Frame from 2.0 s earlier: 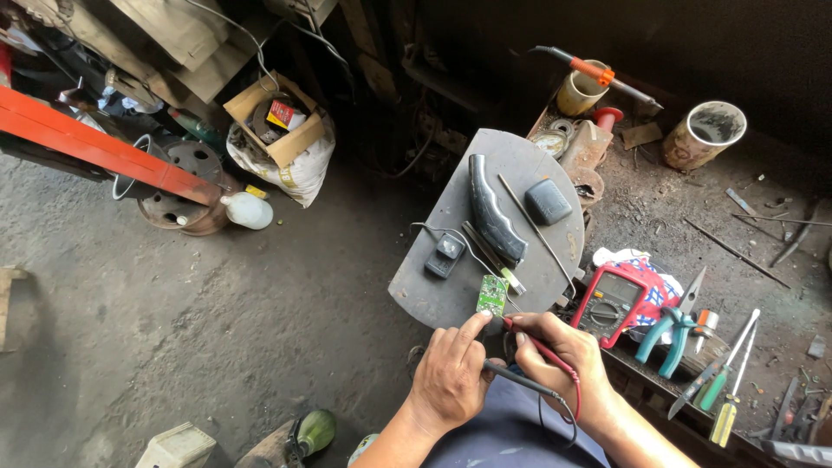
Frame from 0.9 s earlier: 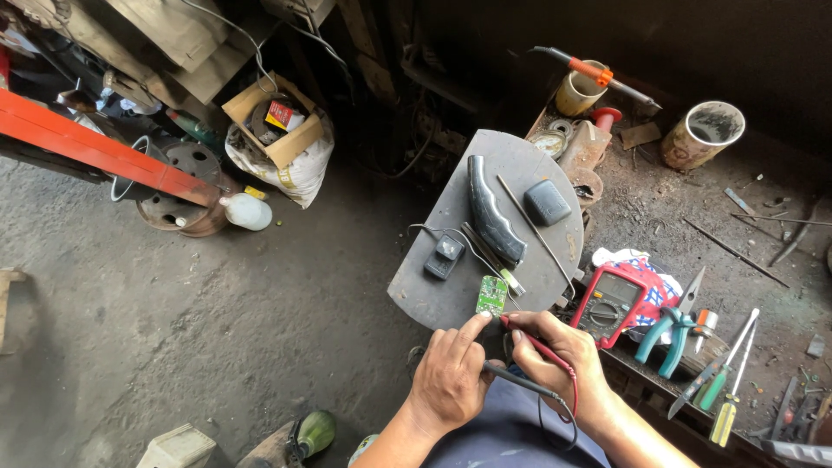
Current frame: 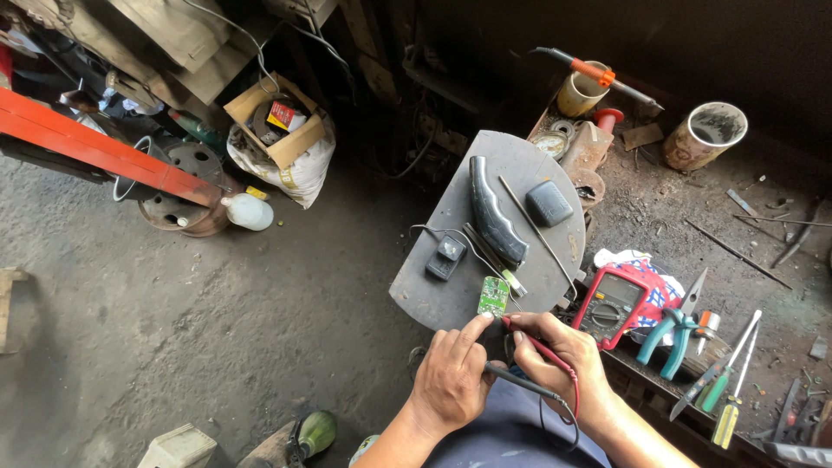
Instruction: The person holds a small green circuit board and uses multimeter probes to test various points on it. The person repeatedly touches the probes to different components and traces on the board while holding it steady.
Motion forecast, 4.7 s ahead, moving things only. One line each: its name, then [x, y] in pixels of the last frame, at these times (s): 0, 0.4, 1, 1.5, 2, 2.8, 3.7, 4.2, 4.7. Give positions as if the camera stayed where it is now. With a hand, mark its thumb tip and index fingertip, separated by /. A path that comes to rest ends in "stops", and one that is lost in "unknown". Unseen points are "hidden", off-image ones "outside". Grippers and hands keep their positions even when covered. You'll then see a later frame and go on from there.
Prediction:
small green circuit board: [494, 296] [494, 296] [494, 296] [494, 296] [494, 297] [495, 298] [491, 303] [485, 318] [489, 316]
red multimeter probe: [539, 347] [539, 347] [539, 347] [539, 346] [540, 346] [541, 347] [545, 357] [541, 371] [547, 357]
black multimeter probe: [516, 378] [516, 378] [516, 378] [515, 378] [516, 378] [518, 378] [512, 391] [494, 386] [508, 374]
left hand: [497, 360]/[477, 363] [497, 360]/[478, 363] [499, 360]/[478, 362] [499, 361]/[479, 361] [499, 361]/[479, 363] [492, 362]/[480, 363] [494, 377]/[475, 375] [467, 386]/[470, 368] [481, 374]/[480, 362]
right hand: [518, 338]/[510, 323] [518, 338]/[511, 323] [517, 337]/[510, 322] [518, 338]/[509, 322] [518, 338]/[511, 324] [519, 336]/[510, 322] [535, 389]/[521, 371] [528, 405]/[520, 395] [531, 391]/[524, 382]

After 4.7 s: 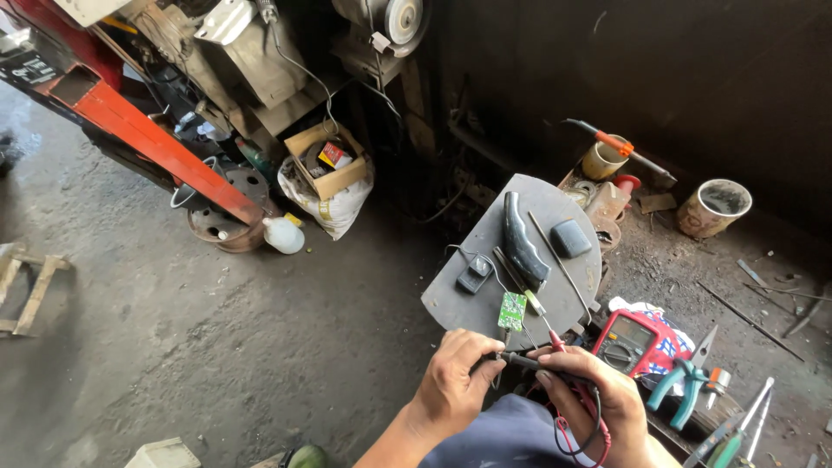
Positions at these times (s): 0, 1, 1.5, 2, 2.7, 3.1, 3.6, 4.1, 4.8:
right hand: [544, 377]/[539, 367] [535, 340]/[529, 331] [536, 339]/[527, 333] stops

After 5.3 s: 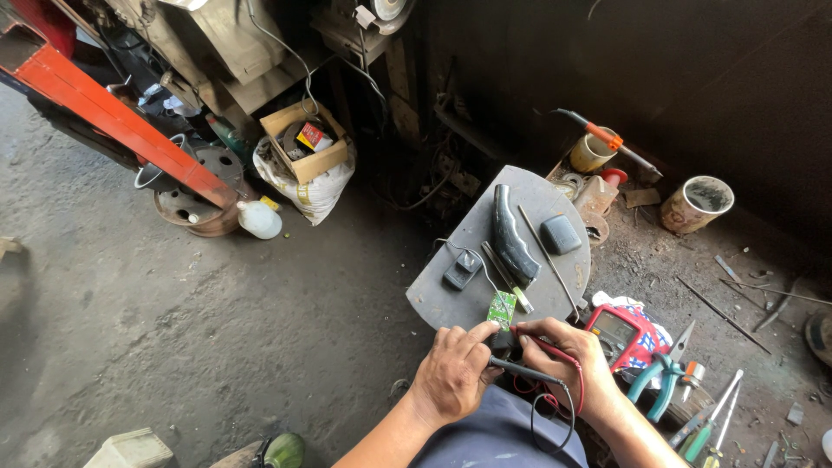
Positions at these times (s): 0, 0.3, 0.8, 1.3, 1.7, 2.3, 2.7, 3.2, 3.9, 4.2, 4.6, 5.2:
red multimeter probe: [547, 347] [546, 346] [591, 354] [538, 349] [539, 358] [529, 354] [533, 356] [562, 367] [544, 355] stops
black multimeter probe: [520, 369] [519, 368] [519, 367] [508, 365] [505, 372] [500, 372] [507, 385] [517, 376] stops
left hand: [499, 363]/[488, 353] [498, 364]/[485, 355] [495, 362]/[481, 357] [496, 370]/[488, 341] [472, 357]/[471, 323] [479, 363]/[480, 327] [489, 368]/[474, 372] [480, 360]/[479, 364] [486, 357]/[479, 361] [483, 358]/[480, 364] [486, 357]/[479, 363] [492, 362]/[485, 360]
right hand: [522, 342]/[515, 336] [522, 342]/[515, 334] [575, 334]/[564, 313] [526, 381]/[516, 367] [524, 391]/[516, 375] [516, 391]/[509, 376] [527, 401]/[515, 362] [537, 354]/[524, 326] [524, 350]/[516, 338] stops

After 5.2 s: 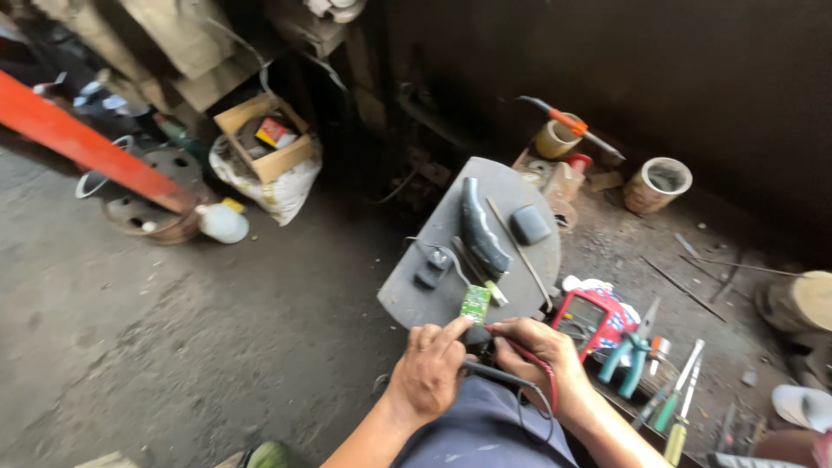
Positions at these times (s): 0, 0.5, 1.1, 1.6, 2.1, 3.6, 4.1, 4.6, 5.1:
red multimeter probe: [519, 348] [514, 348] [499, 351] [500, 356] [503, 355] [497, 349] stops
black multimeter probe: [493, 372] [490, 371] [488, 373] [489, 377] [481, 370] [486, 352] stops
left hand: [468, 358]/[461, 356] [464, 354]/[456, 359] [467, 355]/[453, 361] [471, 355]/[454, 363] [463, 353]/[458, 356] [462, 343]/[451, 346] stops
right hand: [497, 344]/[490, 332] [497, 346]/[494, 334] [492, 355]/[495, 346] stops

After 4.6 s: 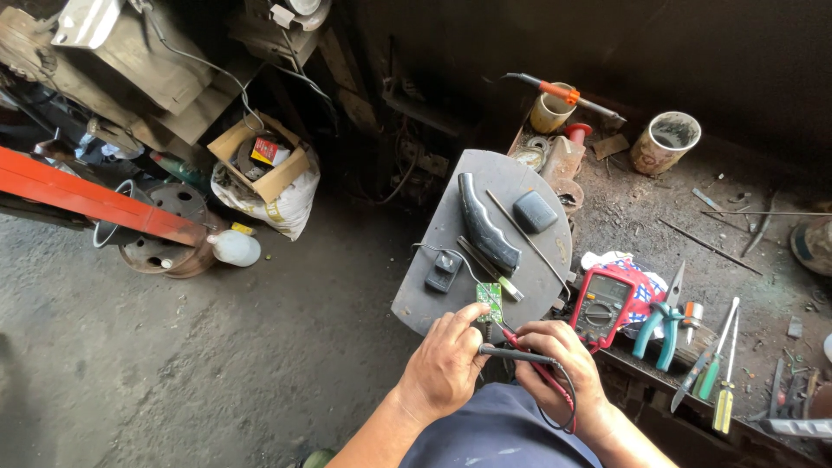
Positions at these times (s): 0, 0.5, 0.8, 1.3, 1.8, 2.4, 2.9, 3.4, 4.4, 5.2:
black multimeter probe: [511, 354] [505, 353] [501, 349] [503, 353] [504, 354] [505, 354] [500, 348] [484, 330] [441, 292] [441, 292]
left hand: [486, 347]/[473, 351] [482, 345]/[471, 351] [478, 347]/[468, 347] [480, 346]/[467, 350] [482, 347]/[467, 349] [481, 346]/[468, 350] [477, 346]/[468, 351] [475, 335]/[483, 321] [437, 315]/[468, 320] [440, 318]/[468, 323]

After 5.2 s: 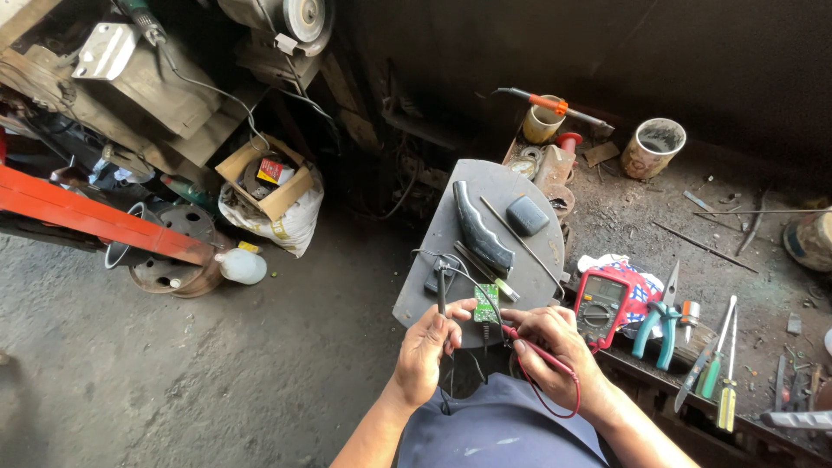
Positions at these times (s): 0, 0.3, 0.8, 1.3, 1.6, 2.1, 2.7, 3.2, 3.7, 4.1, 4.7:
black multimeter probe: [441, 292] [446, 294] [443, 295] [448, 299] [453, 304] stops
left hand: [440, 317]/[468, 322] [444, 319]/[469, 322] [442, 319]/[466, 326] [446, 322]/[470, 326] [451, 326]/[473, 326] stops
right hand: [517, 344]/[520, 342] [517, 343]/[517, 340] [517, 342]/[518, 343] [516, 343]/[515, 339] [517, 344]/[511, 334] [519, 345]/[508, 330] [522, 342]/[510, 319] [523, 344]/[519, 334] [521, 345]/[509, 317] stops

